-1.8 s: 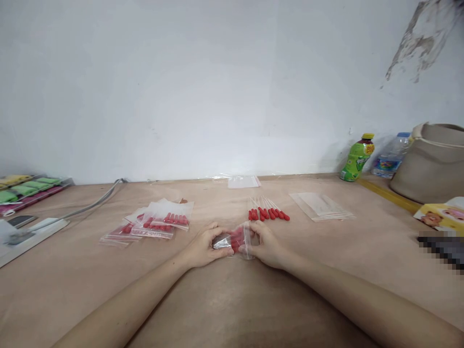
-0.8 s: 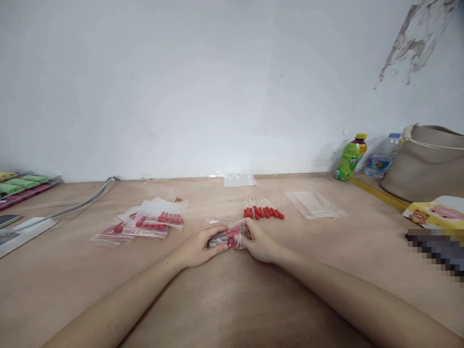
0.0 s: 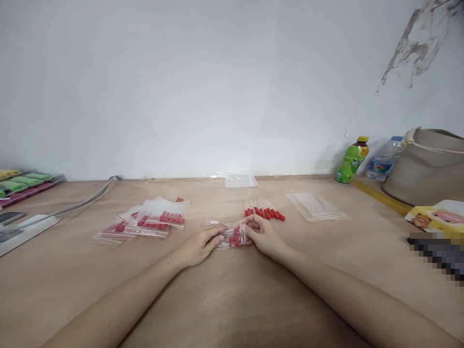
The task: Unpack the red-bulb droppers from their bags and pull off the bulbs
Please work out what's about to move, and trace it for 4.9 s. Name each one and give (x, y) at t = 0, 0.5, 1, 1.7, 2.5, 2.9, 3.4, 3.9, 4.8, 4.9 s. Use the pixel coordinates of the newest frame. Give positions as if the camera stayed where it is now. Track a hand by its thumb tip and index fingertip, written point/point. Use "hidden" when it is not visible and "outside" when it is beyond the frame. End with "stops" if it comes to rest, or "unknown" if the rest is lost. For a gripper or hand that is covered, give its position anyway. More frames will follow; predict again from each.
clear zip bag: (228, 235) (227, 235) (226, 234) (228, 235) (228, 237) (228, 239) (230, 236) (233, 244) (232, 247) (231, 248)
bunch of red-bulb droppers: (239, 229) (241, 226) (276, 191) (264, 209) (262, 209) (262, 209) hidden hidden hidden hidden
bunch of red-bulb droppers: (231, 242) (231, 242) (231, 242) (231, 242) (231, 242) (233, 244) (246, 222) (258, 183) (244, 210) (244, 210)
left hand: (224, 238)/(231, 229) (223, 237)/(231, 229) (223, 237)/(231, 231) (223, 237)/(230, 229) (224, 239)/(231, 230) (226, 244)/(234, 231) (225, 244)/(232, 230) (225, 260)/(234, 241) (227, 261)/(235, 237) (227, 262)/(235, 235)
right hand: (239, 227)/(243, 226) (247, 227)/(250, 225) (286, 194)/(285, 191) (267, 214)/(261, 210) (255, 230)/(254, 232) (238, 253)/(244, 246) (253, 225)/(252, 221) (267, 184)/(265, 179) (250, 264)/(236, 246) (253, 280)/(236, 262)

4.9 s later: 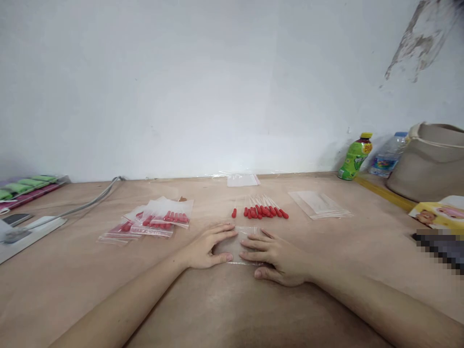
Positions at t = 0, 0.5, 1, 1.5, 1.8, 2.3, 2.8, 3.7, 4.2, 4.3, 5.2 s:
clear zip bag: (236, 246) (243, 250) (297, 190) (320, 203) stops
clear zip bag: (175, 213) (175, 213) (175, 213) (175, 213) (173, 209) (190, 202) (251, 259) (260, 266) (262, 269) (262, 270) (258, 277)
left hand: (232, 259)/(239, 233) (232, 262)/(241, 238) (219, 227)/(220, 211) (205, 224)/(212, 216) (177, 225)/(182, 218) (184, 207)/(190, 205) (236, 226)/(234, 237) (239, 238)/(239, 229) (239, 241)/(240, 234) (239, 237)/(240, 232) (240, 240)/(237, 249)
right hand: (258, 276)/(241, 259) (253, 239)/(259, 229) (316, 191)/(321, 184) (290, 209)/(290, 206) (264, 240)/(262, 240) (267, 238)/(265, 238) (272, 221)/(267, 222) (245, 230)/(245, 232) (244, 234)/(244, 233) (244, 233)/(244, 234) (242, 237)/(241, 239)

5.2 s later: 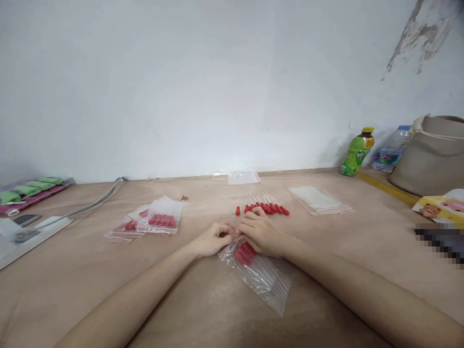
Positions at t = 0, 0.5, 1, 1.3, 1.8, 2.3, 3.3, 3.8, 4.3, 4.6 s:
clear zip bag: (257, 272) (256, 269) (256, 261) (252, 258) (256, 264) (260, 256) (250, 239) stops
bunch of red-bulb droppers: hidden hidden hidden hidden hidden hidden (242, 234) (227, 231) (221, 211) (219, 203)
left hand: (241, 236)/(238, 245) (237, 239)/(235, 244) (235, 231)/(231, 238) (231, 233)/(227, 237) (241, 247)/(250, 247) (241, 252)/(258, 250) (238, 248)/(244, 237) (224, 233)/(232, 229) unknown
right hand: (243, 234)/(242, 236) (243, 234)/(240, 238) (242, 229)/(245, 234) (253, 234)/(251, 230) (262, 277)/(250, 241) (263, 270)/(252, 234) (264, 255)/(259, 234) (265, 247)/(263, 233) (270, 247)/(259, 235) (270, 247)/(256, 241)

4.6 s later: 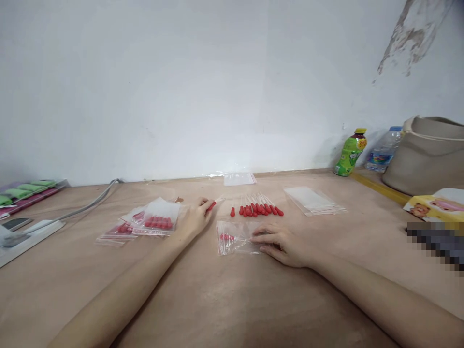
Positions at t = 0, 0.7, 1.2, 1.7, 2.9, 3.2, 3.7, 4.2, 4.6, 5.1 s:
clear zip bag: (242, 238) (243, 242) (243, 243) (242, 243) (243, 242) (242, 242) (246, 246) (247, 241) (311, 196) (314, 200)
bunch of red-bulb droppers: (213, 205) (226, 210) stops
bunch of red-bulb droppers: (233, 238) (233, 238) (233, 238) (232, 243) (217, 210) stops
left hand: (211, 211)/(217, 205) (228, 226)/(226, 207) (224, 216)/(223, 207) (226, 244)/(230, 241) (217, 218)/(220, 210) (220, 239)/(231, 224) (225, 256)/(235, 249) (223, 265)/(226, 225) (224, 253)/(229, 229) (196, 231)/(208, 223)
right hand: (263, 249)/(250, 243) (265, 251)/(252, 245) (265, 252)/(254, 246) (265, 254)/(253, 244) (264, 256)/(254, 244) (264, 258)/(251, 241) (260, 245)/(257, 232) (265, 225)/(271, 226) (327, 192)/(339, 186) (289, 207)/(291, 196)

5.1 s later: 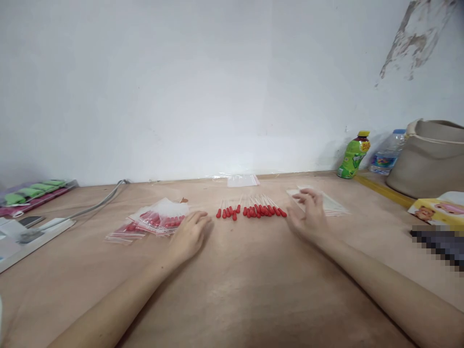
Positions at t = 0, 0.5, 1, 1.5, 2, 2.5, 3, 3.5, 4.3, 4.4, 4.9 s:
clear zip bag: (166, 217) (168, 214) (214, 247) (213, 247) (214, 245) (221, 248) (234, 243) (252, 243) (251, 244) (251, 243) (251, 238)
bunch of red-bulb droppers: hidden hidden hidden hidden hidden hidden hidden (245, 239) (240, 242) (238, 241) (231, 232)
left hand: (201, 230)/(213, 223) (175, 228)/(183, 228) (232, 259)/(232, 262) (237, 256)/(235, 259) (236, 254)/(238, 259) (228, 240)/(227, 246) (222, 222)/(224, 221) (232, 238)/(236, 233) (236, 246)/(239, 245) (236, 246)/(239, 243) (228, 236)/(232, 228)
right hand: (293, 208)/(294, 197) (276, 228)/(272, 226) (257, 251)/(251, 248) (246, 248)/(242, 254) (245, 250)/(245, 255) (252, 261)/(246, 261) (249, 246)/(248, 240) (259, 229)/(263, 228) (260, 238)/(263, 229) (260, 239)/(263, 230) (261, 236)/(264, 232)

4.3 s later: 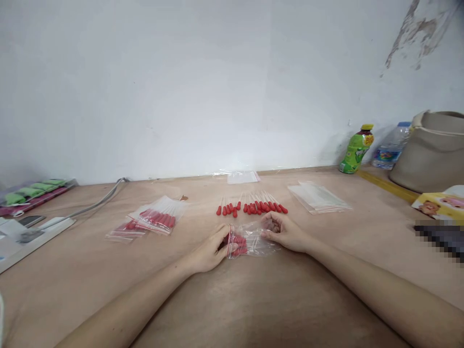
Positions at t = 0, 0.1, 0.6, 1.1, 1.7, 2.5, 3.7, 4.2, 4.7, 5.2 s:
clear zip bag: (252, 241) (252, 241) (251, 235) (251, 236) (251, 237) (250, 236) (249, 237) stops
bunch of red-bulb droppers: (240, 239) (239, 238) (231, 229) (186, 198) (212, 209) stops
bunch of red-bulb droppers: (245, 249) (245, 249) (245, 249) (245, 249) (245, 249) (245, 249) (235, 246) (222, 241) (186, 208) (198, 207)
left hand: (237, 244)/(240, 242) (236, 244)/(239, 240) (228, 233)/(232, 225) (186, 199)/(185, 193) (215, 216)/(216, 208) (227, 245)/(236, 235) (231, 249)/(238, 243) (219, 246)/(224, 242) (185, 213)/(187, 209) (203, 210)/(201, 212)
right hand: (261, 235)/(263, 225) (261, 236)/(263, 227) (261, 233)/(264, 229) (260, 233)/(264, 230) (260, 233)/(266, 232) (259, 246)/(259, 226) (259, 243)/(260, 233) stops

